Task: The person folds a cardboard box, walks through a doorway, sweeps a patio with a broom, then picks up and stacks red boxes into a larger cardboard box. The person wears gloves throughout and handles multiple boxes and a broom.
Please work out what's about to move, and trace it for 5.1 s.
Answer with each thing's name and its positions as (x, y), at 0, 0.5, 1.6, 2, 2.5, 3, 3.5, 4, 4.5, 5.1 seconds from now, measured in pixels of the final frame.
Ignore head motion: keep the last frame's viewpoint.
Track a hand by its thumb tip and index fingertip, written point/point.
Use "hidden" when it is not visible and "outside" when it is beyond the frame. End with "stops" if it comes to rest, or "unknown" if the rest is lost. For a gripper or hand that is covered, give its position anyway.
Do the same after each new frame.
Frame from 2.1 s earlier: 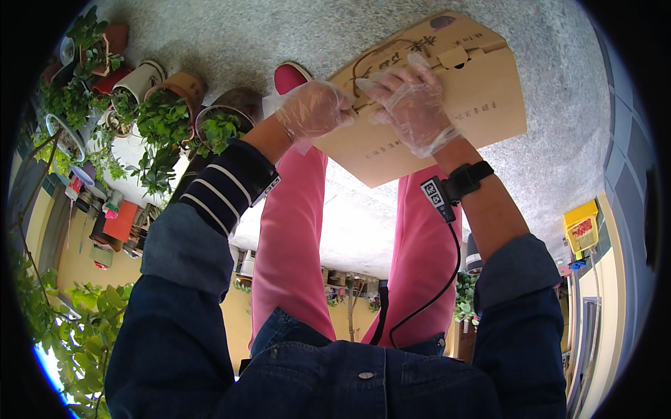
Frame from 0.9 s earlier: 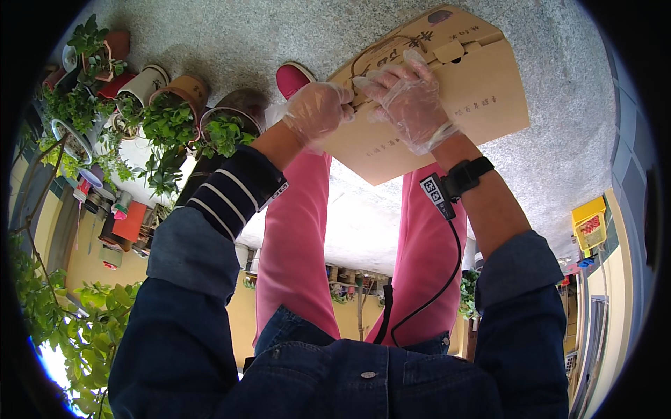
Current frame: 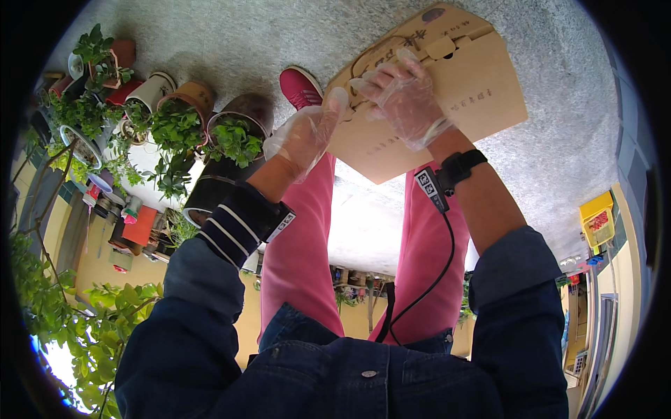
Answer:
brown printed cardboard box: (428, 91) (428, 90) (298, 13) outside hidden hidden hidden hidden hidden hidden
left hand: (343, 115)/(338, 119) (322, 120)/(332, 108) (317, 100)/(331, 104) (210, 5)/(241, 5) (67, 80)/outside unknown
right hand: (373, 109)/(360, 84) (380, 108)/(365, 71) (422, 76)/(437, 78) outside (282, 150)/(301, 44) unknown

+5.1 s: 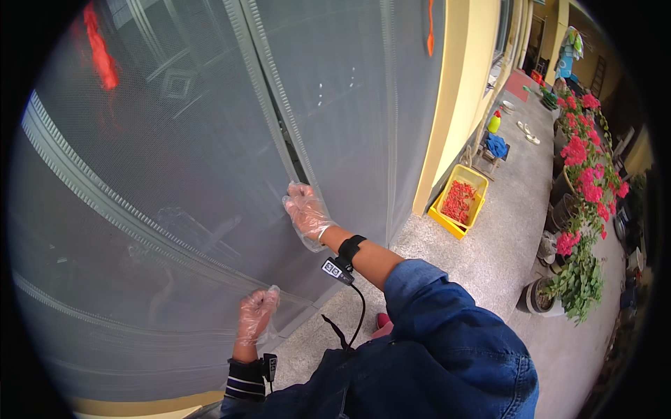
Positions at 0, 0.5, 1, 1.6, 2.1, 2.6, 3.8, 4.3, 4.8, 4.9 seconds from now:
gray mesh door curtain: (210, 178) (235, 203) (223, 221) (185, 345) (186, 342) (163, 302) (385, 170) stops
red-brown door with silver handle: hidden hidden hidden (188, 219) (187, 218) (172, 204) hidden hidden hidden hidden
left hand: (273, 292)/(274, 304) (313, 220)/(306, 219) (326, 205)/(321, 203) (316, 366)/(332, 372) (299, 367)/(312, 372) (330, 332)/(343, 344) (520, 230)/(509, 240) (516, 199)/(508, 209) (530, 164)/(522, 171) (534, 160)/(528, 168)
right hand: (289, 201)/(293, 186) (311, 185)/(308, 179) (330, 212)/(317, 211) (212, 256)/(208, 253) (202, 273)/(211, 261) (243, 260)/(231, 239) (573, 298)/(566, 300) (573, 265)/(568, 269) (582, 227)/(578, 231) (583, 215)/(579, 219)

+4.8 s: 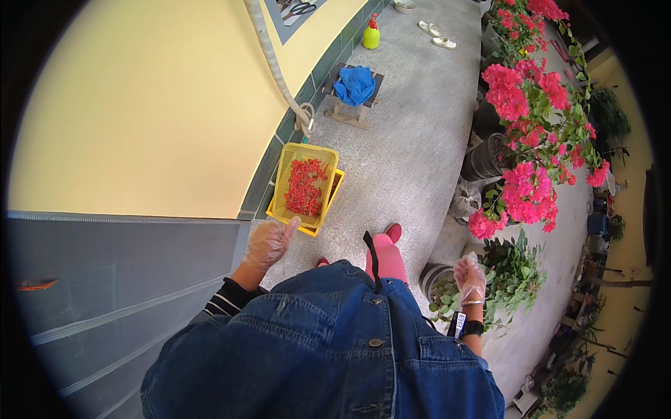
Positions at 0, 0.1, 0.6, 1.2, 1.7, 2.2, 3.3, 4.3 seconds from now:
left hand: (297, 222)/(282, 238) (314, 204)/(300, 224) (352, 142)/(338, 165) (374, 33)/(364, 43) (420, 4)/(412, 7) outside outside outside
right hand: (472, 256)/(465, 258) (480, 234)/(472, 237) (449, 116)/(442, 124) (457, 33)/(453, 38) (494, 22)/(491, 26) (497, 14)/(495, 17) outside/(482, 2) outside

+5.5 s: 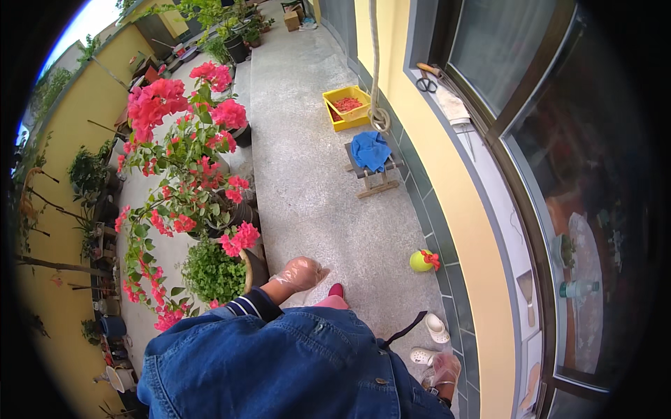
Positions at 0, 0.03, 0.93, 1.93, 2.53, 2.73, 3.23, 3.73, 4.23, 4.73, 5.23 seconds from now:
left hand: (329, 271)/(314, 276) (325, 264)/(310, 269) (287, 99)/(279, 111) (237, 59)/(237, 67) (209, 61)/(210, 65) (202, 63)/(204, 67) (194, 75)/(198, 75) (173, 99)/(177, 99) (163, 123)/(167, 122) (147, 151)/(151, 147) (130, 189)/(133, 185)
right hand: (449, 346)/(445, 349) (446, 337)/(443, 341) (371, 107)/(373, 110) (307, 40)/(308, 42) (265, 36)/(267, 38) (258, 36)/(261, 38) (224, 48)/(226, 48) (199, 74)/(202, 73) (178, 106)/(179, 104) (153, 160)/(153, 158) (124, 211)/(124, 210)

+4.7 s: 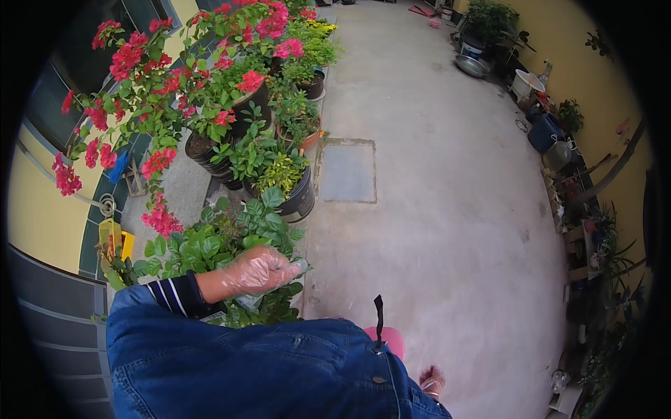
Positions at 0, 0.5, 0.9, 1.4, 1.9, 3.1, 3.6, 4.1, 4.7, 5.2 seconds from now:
left hand: (296, 272)/(272, 279) (432, 203)/(426, 219) (427, 122)/(423, 132) (451, 63)/(445, 66) (428, 44)/(427, 47) (425, 12)/(425, 14) (426, 3)/(425, 5) (415, 1)/(416, 2) outside outside
right hand: (435, 367)/(430, 372) (516, 240)/(516, 242) (505, 161)/(504, 163) (506, 137)/(506, 137) (479, 64)/(480, 66) (462, 31)/(462, 32) (458, 25)/(458, 25) (445, 11)/(445, 12) (444, 11)/(444, 12) (437, 1)/(437, 2)

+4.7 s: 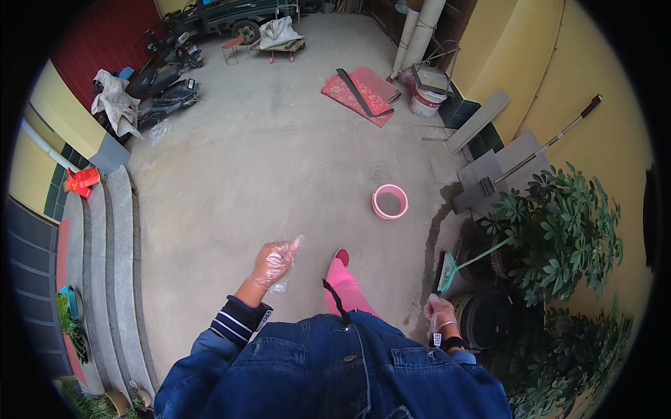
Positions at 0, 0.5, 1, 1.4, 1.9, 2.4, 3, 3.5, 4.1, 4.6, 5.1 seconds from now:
red-bristled broom: hidden (394, 75) (394, 75) (394, 73) (391, 94) (394, 92) (326, 79) (269, 152) (196, 188) (180, 223) (143, 241)
left hand: (295, 248)/(287, 262) (285, 152)/(283, 168) (322, 70)/(320, 75) (337, 62)/(337, 68) (375, 52)/(376, 55) (375, 51)/(378, 57) (319, 84)/(326, 91) (294, 108)/(305, 113) (238, 131)/(249, 132) (158, 189)/(169, 190) (114, 225)/(121, 226)
right hand: (431, 296)/(428, 309) (417, 146)/(417, 153) (420, 85)/(419, 89) (433, 34)/(435, 38) (451, 61)/(451, 62) (442, 51)/(439, 53) (371, 30)/(372, 31) (312, 71)/(313, 70) (228, 92)/(231, 90) (187, 130)/(193, 125) (141, 157)/(146, 154)

